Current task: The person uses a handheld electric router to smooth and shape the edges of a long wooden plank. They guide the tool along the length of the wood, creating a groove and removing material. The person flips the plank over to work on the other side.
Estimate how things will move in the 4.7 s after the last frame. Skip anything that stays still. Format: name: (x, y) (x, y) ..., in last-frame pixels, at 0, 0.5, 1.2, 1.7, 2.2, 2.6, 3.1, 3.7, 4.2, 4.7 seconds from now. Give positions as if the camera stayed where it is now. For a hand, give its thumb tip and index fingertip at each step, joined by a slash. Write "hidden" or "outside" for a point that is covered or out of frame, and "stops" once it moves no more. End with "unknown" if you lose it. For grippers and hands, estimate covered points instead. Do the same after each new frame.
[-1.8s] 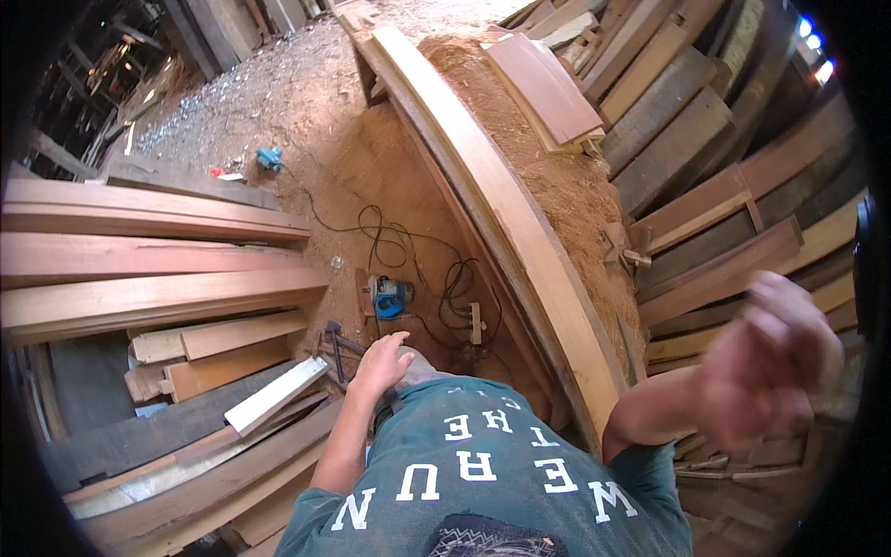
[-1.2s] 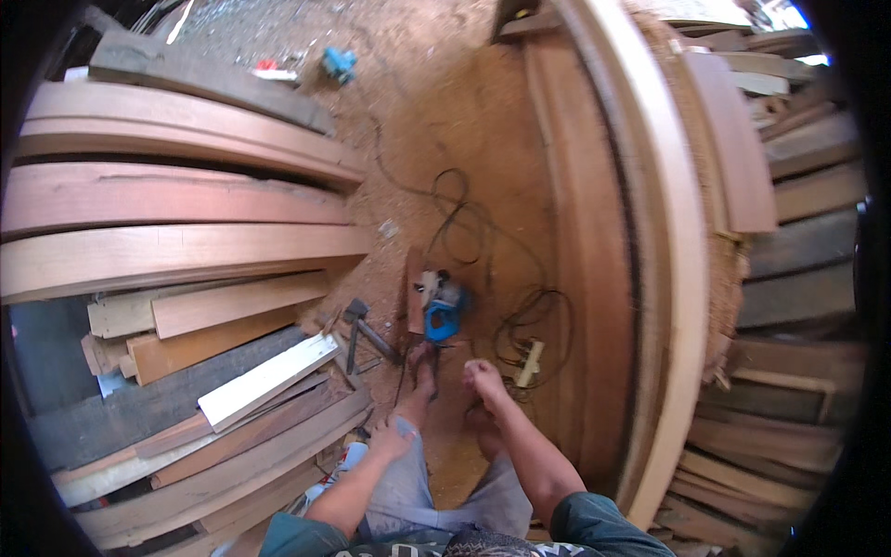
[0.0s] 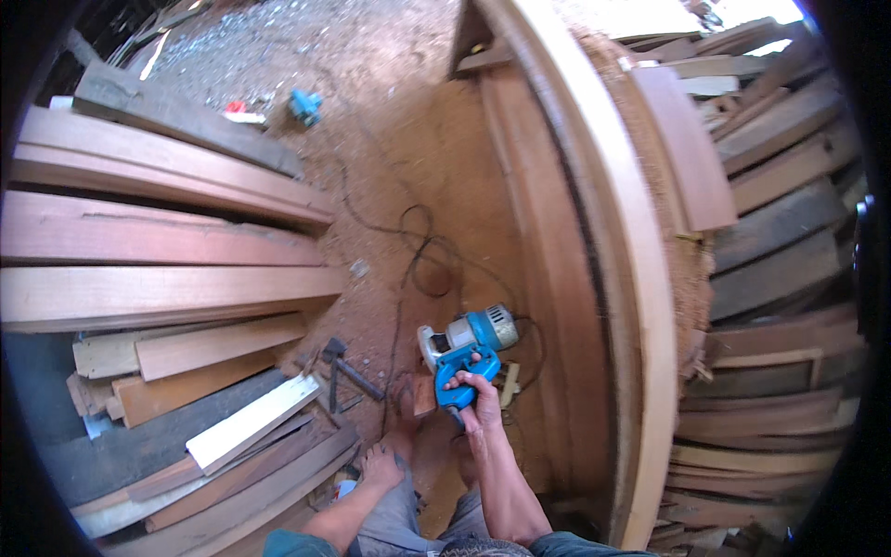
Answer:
blue electric router: (469, 348) hidden (847, 327) (747, 202) (746, 188) (737, 175) (680, 97) (666, 141) (638, 92) (615, 53)
long pale wooden plank: (645, 237) (645, 237) (645, 237) (572, 169) (555, 172) (540, 164) (518, 176) stops
left hand: (404, 463)/(390, 443) (581, 507)/(572, 492) (558, 341)/(545, 313) (591, 212)/(624, 204) (605, 177)/(620, 179) (590, 157)/(618, 152) (548, 74)/(522, 62) (542, 57)/(520, 42) stops
right hand: (465, 376)/(473, 356) outside/(761, 474) (789, 401)/(803, 357) (739, 272)/(735, 259) (740, 247)/(736, 241) (733, 235)/(728, 226) (693, 166)/(679, 151) (672, 210)/(670, 197) (643, 148)/(645, 143) (621, 102)/(623, 100)

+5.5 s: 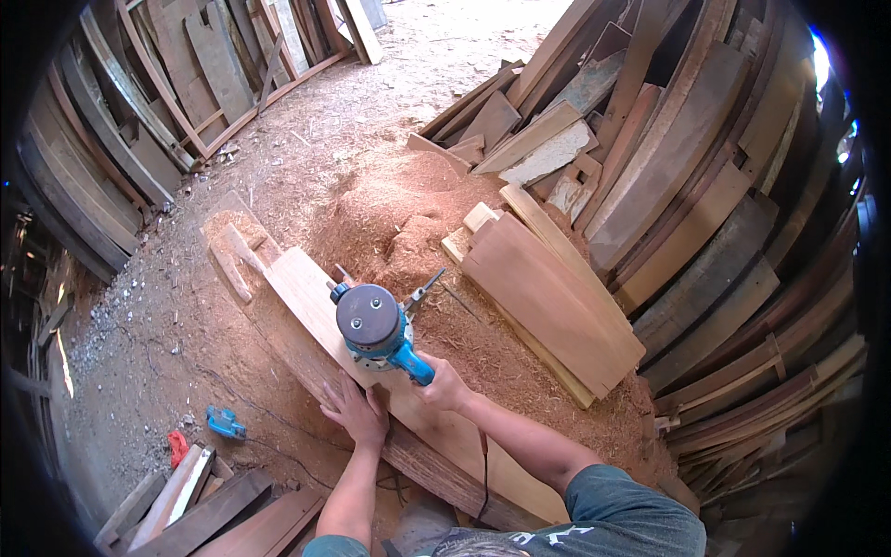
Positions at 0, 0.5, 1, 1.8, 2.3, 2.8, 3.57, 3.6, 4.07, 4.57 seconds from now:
blue electric router: (376, 331) (355, 313) (343, 301) (319, 278) (308, 262) (293, 246) (285, 228) (283, 228) (430, 375) (411, 353)
left hand: (373, 386)/(344, 372) (375, 390)/(344, 377) (337, 352)/(310, 337) stops
right hand: (412, 383)/(409, 370) (393, 366)/(383, 347) (380, 353)/(371, 334) (354, 331)/(346, 309) (340, 317)/(333, 298) (324, 299)/(318, 281) (309, 276)/(306, 259) (309, 275)/(306, 259) (461, 426)/(460, 413) (441, 407)/(438, 393)

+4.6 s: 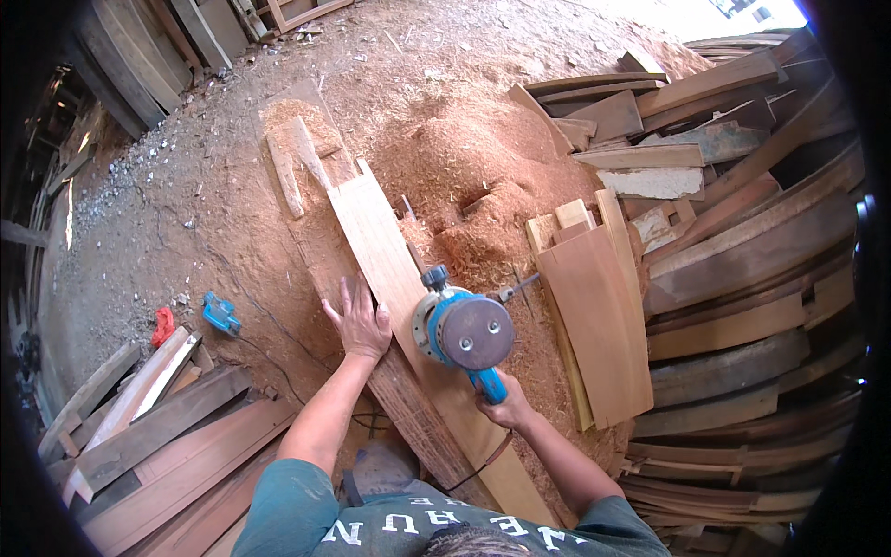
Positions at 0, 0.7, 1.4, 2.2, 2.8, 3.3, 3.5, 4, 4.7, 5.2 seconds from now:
blue electric router: (466, 334) (409, 216) (378, 162) (390, 188) (522, 455) (504, 408) (496, 392) (478, 352) (452, 304) (543, 497)
left hand: (382, 305)/(359, 276) (385, 307)/(363, 279) (386, 308)/(362, 280) (383, 302)/(360, 276) (424, 380)/(393, 350) (425, 376)/(394, 346) (425, 376)/(394, 346) (423, 375)/(396, 348) (422, 373)/(397, 346) (414, 366)/(388, 337)
right hand: (475, 400)/(479, 385) (426, 294)/(426, 279) (395, 236)/(396, 222) (411, 265)/(411, 250) (529, 505)/(533, 494) (511, 465)/(514, 453) (504, 453)/(507, 442) (491, 417)/(489, 402) (470, 376)/(468, 357) (548, 533)/(546, 524)

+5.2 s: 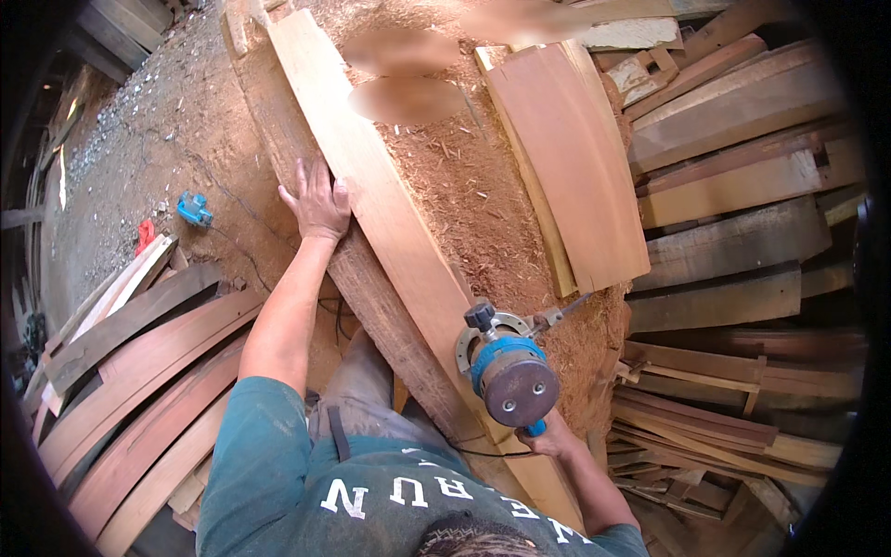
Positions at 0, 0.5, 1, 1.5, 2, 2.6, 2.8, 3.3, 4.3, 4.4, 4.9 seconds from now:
blue electric router: (511, 377) (486, 314) (451, 254) (353, 60) (514, 369) (529, 401) (517, 376) (496, 326) (536, 422) (549, 447) (546, 425)
left hand: (342, 182)/(318, 156) (343, 184)/(320, 156) (346, 186)/(321, 160) (346, 182)/(323, 156) (392, 303)/(369, 271) (433, 354)/(418, 330) (434, 355)/(419, 331) (438, 358)/(422, 334) (441, 353)/(420, 333) (440, 352)/(419, 331) (434, 353)/(418, 332)
right hand: (517, 433)/(515, 419) (495, 384)/(497, 371) (469, 336)/(470, 317) (369, 136)/(371, 119) (524, 434)/(527, 415) (534, 453)/(534, 436) (526, 436)/(524, 419) (509, 394)/(510, 383) (545, 474)/(551, 463) (552, 491)/(556, 481) (546, 472)/(549, 463)

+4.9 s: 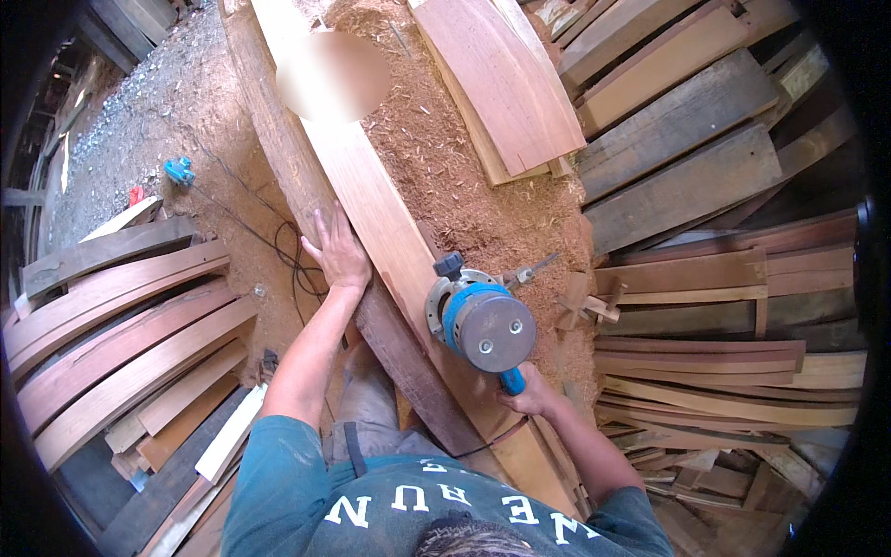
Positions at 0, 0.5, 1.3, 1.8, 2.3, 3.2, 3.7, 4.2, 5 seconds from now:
blue electric router: (487, 327) (465, 275) (416, 189) (357, 91) (452, 252) (503, 375) (485, 333) (436, 231) (551, 451)
left hand: (352, 231)/(333, 201) (356, 229)/(335, 200) (354, 235)/(339, 202) (358, 236)/(342, 204) (354, 243)/(339, 210) (423, 361)/(387, 298) (424, 361)/(390, 299) (430, 365)/(394, 301) (441, 390)/(404, 344)
right hand: (495, 398)/(497, 384) (475, 357)/(477, 339) (436, 281)/(439, 265) (375, 172)/(376, 152) (473, 346)/(475, 327) (519, 435)/(520, 420) (502, 404)/(504, 390) (453, 314)/(454, 295) (557, 496)/(556, 480)

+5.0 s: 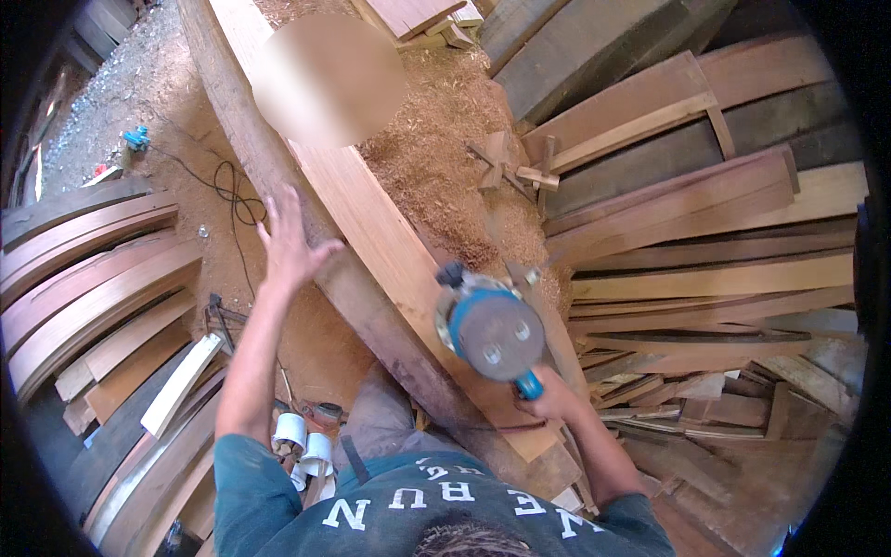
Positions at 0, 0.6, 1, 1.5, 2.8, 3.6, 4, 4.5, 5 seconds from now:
blue electric router: (493, 331) (460, 293) (434, 252) (388, 178) (519, 375) (479, 309) (434, 233) (512, 356) (555, 420)
left hand: (339, 252)/(288, 187) (374, 297)/(331, 229) (376, 299)/(334, 227) (375, 299)/(337, 230) (431, 368)/(392, 311) (434, 370)/(394, 309) (434, 369)/(395, 310) (436, 361)/(395, 304) (430, 357)/(391, 301)
right hand: (516, 400)/(510, 375) (492, 367)/(488, 351) (467, 334)/(466, 316) (422, 266)/(420, 247) (539, 429)/(542, 419) (506, 377)/(506, 364) (461, 312)/(457, 294) (537, 414)/(537, 402) (569, 462)/(561, 444)

